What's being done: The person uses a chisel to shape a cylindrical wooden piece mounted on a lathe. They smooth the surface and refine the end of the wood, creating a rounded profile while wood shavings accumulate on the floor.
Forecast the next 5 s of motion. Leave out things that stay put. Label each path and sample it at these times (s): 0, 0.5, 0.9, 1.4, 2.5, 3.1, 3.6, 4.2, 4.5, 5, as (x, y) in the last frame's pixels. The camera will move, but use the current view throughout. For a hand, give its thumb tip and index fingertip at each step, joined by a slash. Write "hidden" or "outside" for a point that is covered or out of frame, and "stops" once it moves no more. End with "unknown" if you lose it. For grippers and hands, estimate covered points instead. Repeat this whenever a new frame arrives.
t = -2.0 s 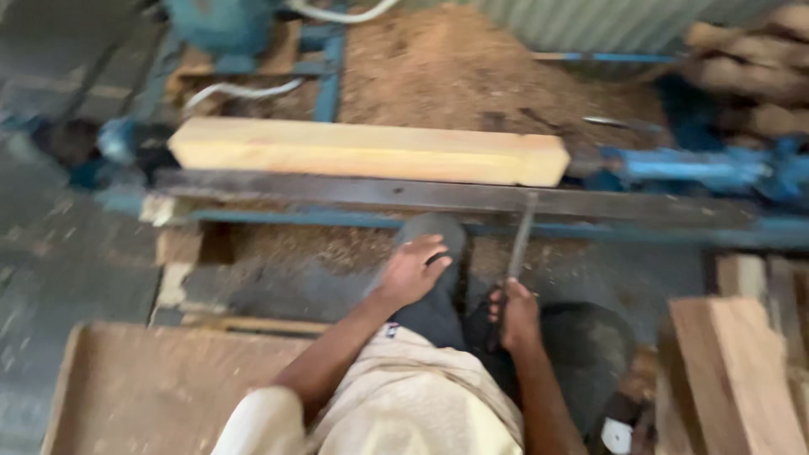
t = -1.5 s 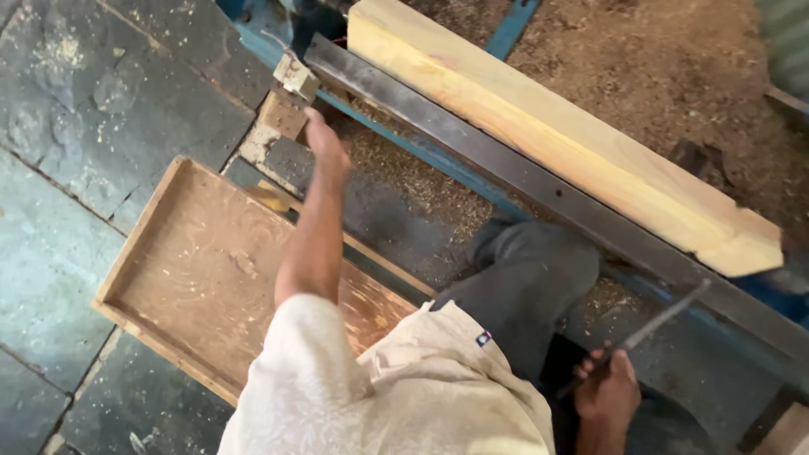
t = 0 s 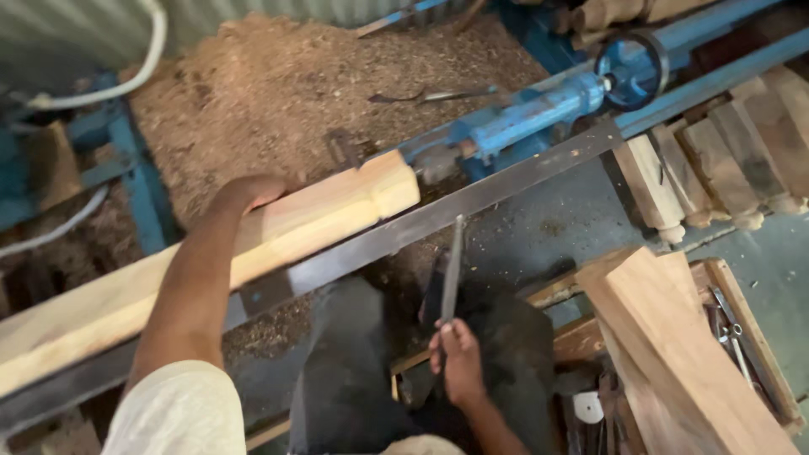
flat steel chisel: (449, 293) (407, 316) (457, 293) (415, 319) (421, 314) (431, 312) (440, 303) (424, 310) stops
long pale wooden workpiece: (209, 268) (248, 283) (164, 284) stops
left hand: (286, 173)/(278, 196) (292, 170)/(281, 178) (366, 388)/(349, 387) (372, 351)/(383, 326) (399, 269)/(415, 246) (400, 268)/(415, 244) (402, 266)/(413, 241) (401, 265)/(417, 241) (397, 263)/(423, 240) (405, 261)/(426, 237)
right hand: (445, 327)/(435, 328) (414, 335)/(408, 341) (447, 316)/(439, 317) (421, 339)/(412, 327) (428, 344)/(427, 313) (439, 339)/(435, 307) (454, 329)/(445, 297) (431, 338)/(430, 308) (419, 339)/(423, 307) (423, 338)/(427, 306)

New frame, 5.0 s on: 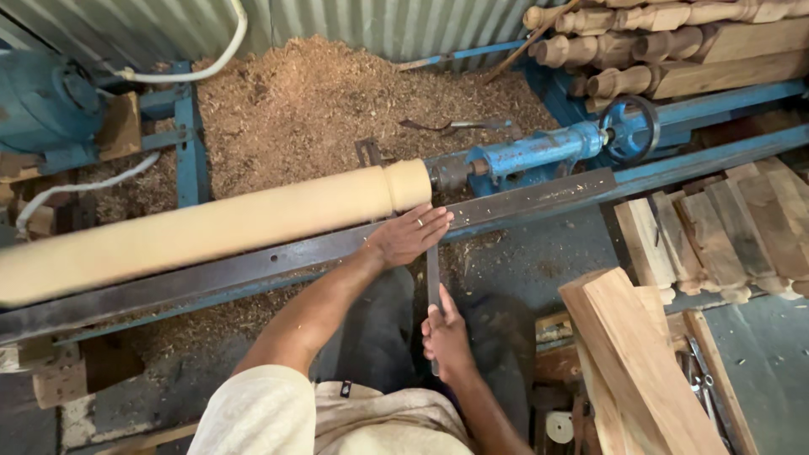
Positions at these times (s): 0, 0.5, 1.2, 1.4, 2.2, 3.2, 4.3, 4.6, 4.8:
flat steel chisel: (434, 286) (449, 282) (443, 282) (438, 281) (451, 278) (442, 285) (430, 292) (435, 288) (440, 285)
right hand: (431, 311)/(438, 287) (453, 308)/(454, 282) (444, 306)/(448, 283) (437, 307)/(442, 283) (457, 302)/(456, 276) (441, 307)/(451, 284) (431, 312)/(435, 287) (438, 312)/(441, 285) (446, 309)/(446, 283)

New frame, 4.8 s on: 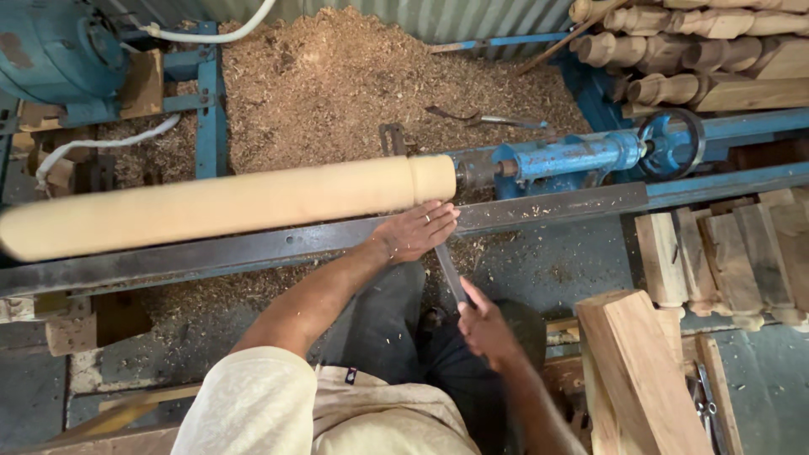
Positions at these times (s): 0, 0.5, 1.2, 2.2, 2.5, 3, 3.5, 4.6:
flat steel chisel: (455, 283) (443, 283) (430, 278) (427, 272) (451, 291) (468, 288) (455, 291) (468, 289)
left hand: (434, 240)/(454, 221) (434, 236)/(456, 219) (408, 239)/(432, 217) (415, 234)/(442, 219) (438, 246)/(459, 225) (438, 249)/(455, 227) (441, 245)/(459, 223) (446, 245)/(461, 223)
right hand: (460, 308)/(461, 281) (443, 309)/(450, 283) (452, 302)/(438, 303) (425, 307)/(419, 287) (444, 322)/(453, 291) (475, 317)/(475, 287) (455, 314)/(462, 289) (469, 314)/(472, 288)

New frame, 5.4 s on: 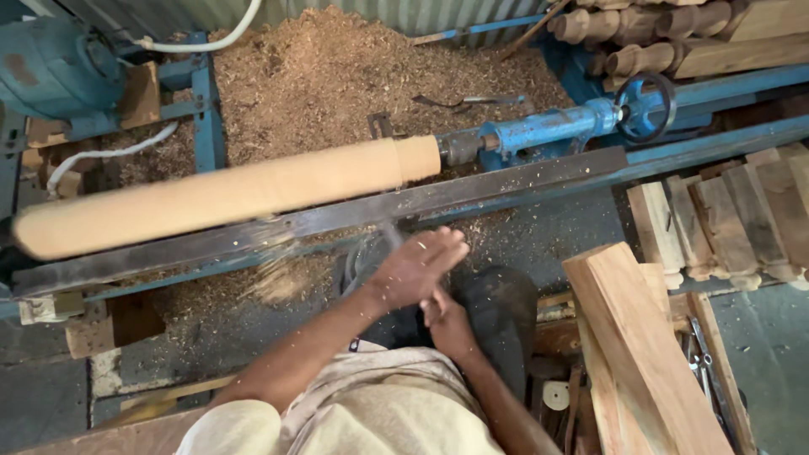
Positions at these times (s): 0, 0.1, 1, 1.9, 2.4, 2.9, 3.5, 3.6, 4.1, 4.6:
flat steel chisel: (407, 259) (437, 268) (438, 256) (439, 254) (438, 253) (437, 253) (434, 248) (435, 249) (428, 258) (465, 252)
left hand: (449, 276)/(464, 245) (427, 265)/(446, 238) (417, 216)/(425, 200) (411, 218)/(427, 203) (411, 217)/(425, 200) (410, 218)/(424, 200) (409, 219)/(424, 199) (409, 219)/(424, 199) (410, 220)/(426, 200) (438, 287)/(451, 251)
right hand: (431, 304)/(429, 287) (440, 301)/(441, 275) (442, 282)/(444, 258) (447, 282)/(444, 259) (446, 279)/(444, 257) (445, 279)/(444, 257) (444, 278)/(442, 256) (444, 278)/(443, 255) (432, 282)/(436, 260) (449, 277)/(456, 259)

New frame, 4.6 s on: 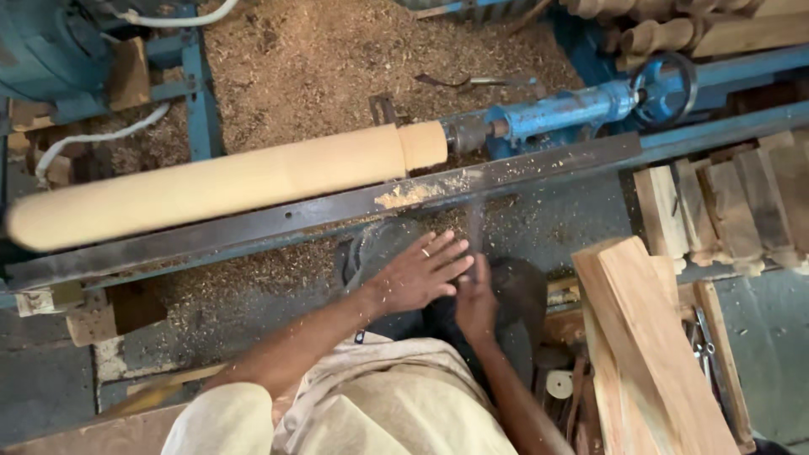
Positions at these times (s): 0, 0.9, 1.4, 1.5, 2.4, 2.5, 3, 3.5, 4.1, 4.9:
flat steel chisel: (475, 253) (458, 266) (456, 252) (456, 253) (464, 251) (458, 249) (444, 257) (441, 258) (448, 256) (441, 254)
left hand: (449, 291)/(463, 254) (439, 236)/(449, 217) (438, 214)/(457, 198) (439, 214)/(456, 196) (437, 215)/(448, 195) (436, 215)/(449, 195) (435, 215)/(451, 196) (429, 218)/(443, 198) stops
right hand: (459, 278)/(466, 260) (460, 287)/(450, 287) (455, 271)/(459, 250) (456, 271)/(460, 250) (467, 269)/(467, 248) (463, 271)/(464, 249) (441, 274)/(449, 255) (441, 277)/(447, 255) (452, 276)/(454, 254) (441, 277)/(446, 256)

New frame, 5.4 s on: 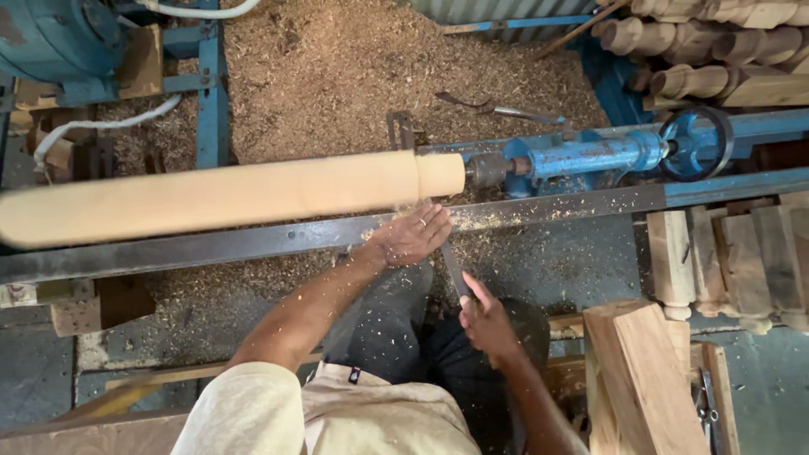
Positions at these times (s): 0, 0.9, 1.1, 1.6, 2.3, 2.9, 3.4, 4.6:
flat steel chisel: (458, 278) (454, 277) (446, 280) (436, 283) (472, 275) (470, 273) (466, 274) (469, 266)
left hand: (434, 241)/(447, 221) (434, 243)/(446, 224) (430, 243)/(447, 225) (434, 241)/(455, 224) (453, 233)/(472, 215) (455, 232)/(469, 213) stops
right hand: (462, 303)/(463, 276) (460, 303)/(462, 276) (448, 305)/(451, 280) (432, 303)/(440, 280) (475, 300)/(478, 274) (473, 296)/(476, 271) (467, 291)/(470, 269) (472, 289)/(474, 266)

